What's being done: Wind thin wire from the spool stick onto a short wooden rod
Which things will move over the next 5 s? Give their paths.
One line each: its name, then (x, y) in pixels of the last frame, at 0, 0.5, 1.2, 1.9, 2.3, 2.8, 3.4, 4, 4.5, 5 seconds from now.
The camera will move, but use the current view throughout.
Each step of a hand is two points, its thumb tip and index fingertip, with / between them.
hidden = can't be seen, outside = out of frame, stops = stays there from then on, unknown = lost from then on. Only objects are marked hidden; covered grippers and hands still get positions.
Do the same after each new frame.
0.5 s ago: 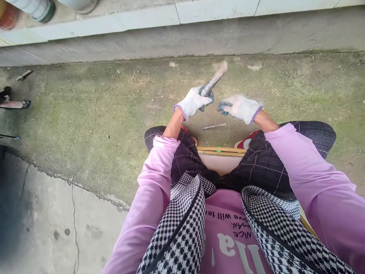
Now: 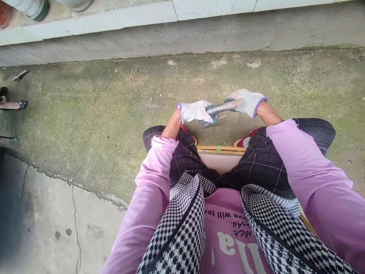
thick wooden rod wound with wire: (210, 89) (211, 93) (211, 85) (205, 78) (196, 76) (204, 84) (215, 92) (215, 95) (215, 96) (215, 105)
thin wire spool stick: (213, 125) (212, 126) (219, 118) (215, 116) (214, 118) (214, 117) (214, 116) (221, 120) (215, 120) (224, 115)

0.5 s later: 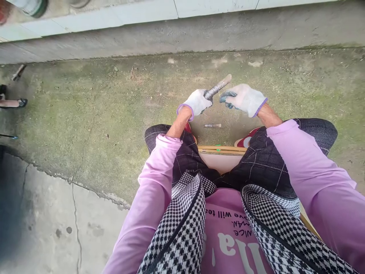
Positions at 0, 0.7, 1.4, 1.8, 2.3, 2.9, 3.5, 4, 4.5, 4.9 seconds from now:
thick wooden rod wound with wire: (212, 92) (213, 84) (206, 78) (197, 75) (206, 83) (216, 92) (216, 94) (216, 95) (217, 105) (208, 85)
thin wire spool stick: (213, 126) (220, 117) (216, 116) (215, 117) (215, 117) (215, 116) (222, 120) (216, 120) (225, 114) (225, 123)
left hand: (210, 104)/(212, 101) (218, 99)/(215, 95) (215, 92)/(213, 86) (211, 85)/(205, 83) unknown
right hand: (221, 100)/(220, 106) (218, 98)/(220, 97) (215, 101)/(218, 102) (218, 97)/(220, 98) (226, 100)/(226, 103) (216, 98)/(221, 98) (216, 94)/(225, 98) (214, 97)/(225, 98) (218, 107)/(225, 104) (221, 97)/(218, 87)

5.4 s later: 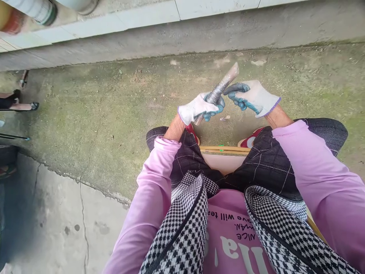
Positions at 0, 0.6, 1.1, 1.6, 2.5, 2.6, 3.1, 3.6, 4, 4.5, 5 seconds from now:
thick wooden rod wound with wire: (217, 93) (211, 85) (211, 85) (214, 84) stops
thin wire spool stick: (225, 119) (230, 119) (223, 118) (228, 112) (228, 114) (229, 113) (222, 119) (227, 116) (225, 118) (216, 127) (227, 112)
left hand: (229, 108)/(219, 103) (226, 99)/(216, 97) (225, 99)/(215, 95) (224, 101)/(218, 96) (223, 102)/(219, 95) (223, 102)/(219, 96) (220, 101)/(221, 97) (220, 102)/(221, 97) (222, 102)/(221, 94) stops
right hand: (223, 99)/(225, 95) (223, 100)/(221, 94) (225, 99)/(227, 96) (219, 93)/(224, 92) (223, 91)/(223, 90) (222, 93)/(222, 90) (221, 93)/(226, 94) (229, 92)/(228, 97) (221, 83)/(228, 91) (226, 83)/(233, 89) (223, 85)/(228, 90)

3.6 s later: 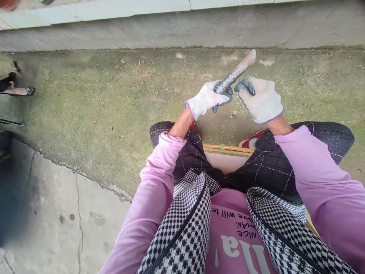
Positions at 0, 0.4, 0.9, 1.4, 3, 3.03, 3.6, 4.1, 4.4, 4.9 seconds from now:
thick wooden rod wound with wire: (226, 84) (227, 81) (225, 82) (225, 81) (221, 84) (222, 84) (220, 91) (219, 107) (222, 93) (225, 72)
thin wire spool stick: (233, 115) (232, 117) (224, 125) (235, 111) (230, 114) (230, 114) (235, 113) hidden hidden hidden
left hand: (227, 100)/(230, 94) (229, 100)/(230, 92) (230, 97)/(231, 92) (229, 98)/(231, 92) (227, 98)/(221, 96) (227, 98)/(221, 96) (217, 106)/(220, 103) (218, 112)/(218, 110) (215, 104)/(217, 102) (239, 74)/(235, 74)
right hand: (238, 91)/(236, 95) (232, 80)/(237, 89) (239, 80)/(244, 87) (234, 82)/(238, 88) (232, 99)/(230, 100) (231, 99)/(229, 101) (232, 103)/(227, 105) (236, 100)/(232, 102) (239, 92)/(237, 93) (215, 105)/(223, 100)

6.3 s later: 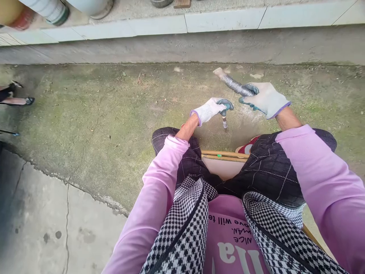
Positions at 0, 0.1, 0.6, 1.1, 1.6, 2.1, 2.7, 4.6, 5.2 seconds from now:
thick wooden rod wound with wire: (241, 89) (240, 92) (238, 114) (242, 95) (238, 111) (243, 98) (243, 80) (227, 111) (230, 78)
thin wire spool stick: (225, 123) (225, 125) (217, 124) (215, 121) (211, 123) (218, 124) (216, 123) (213, 119) (210, 100)
left hand: (227, 109)/(230, 109) (225, 110)/(229, 111) (224, 109)/(225, 108) (222, 110)/(226, 109) (224, 107)/(223, 104) (223, 110)/(224, 109) (223, 115)/(227, 114) (221, 104)/(218, 100) (212, 94)/(217, 94)
right hand: (240, 101)/(241, 100) (244, 102)/(243, 101) (241, 124)/(242, 120) (248, 104)/(246, 103) (240, 123)/(242, 117) (248, 105)/(248, 103) (242, 98)/(244, 94) (228, 119)/(232, 113) (231, 89)/(235, 87)

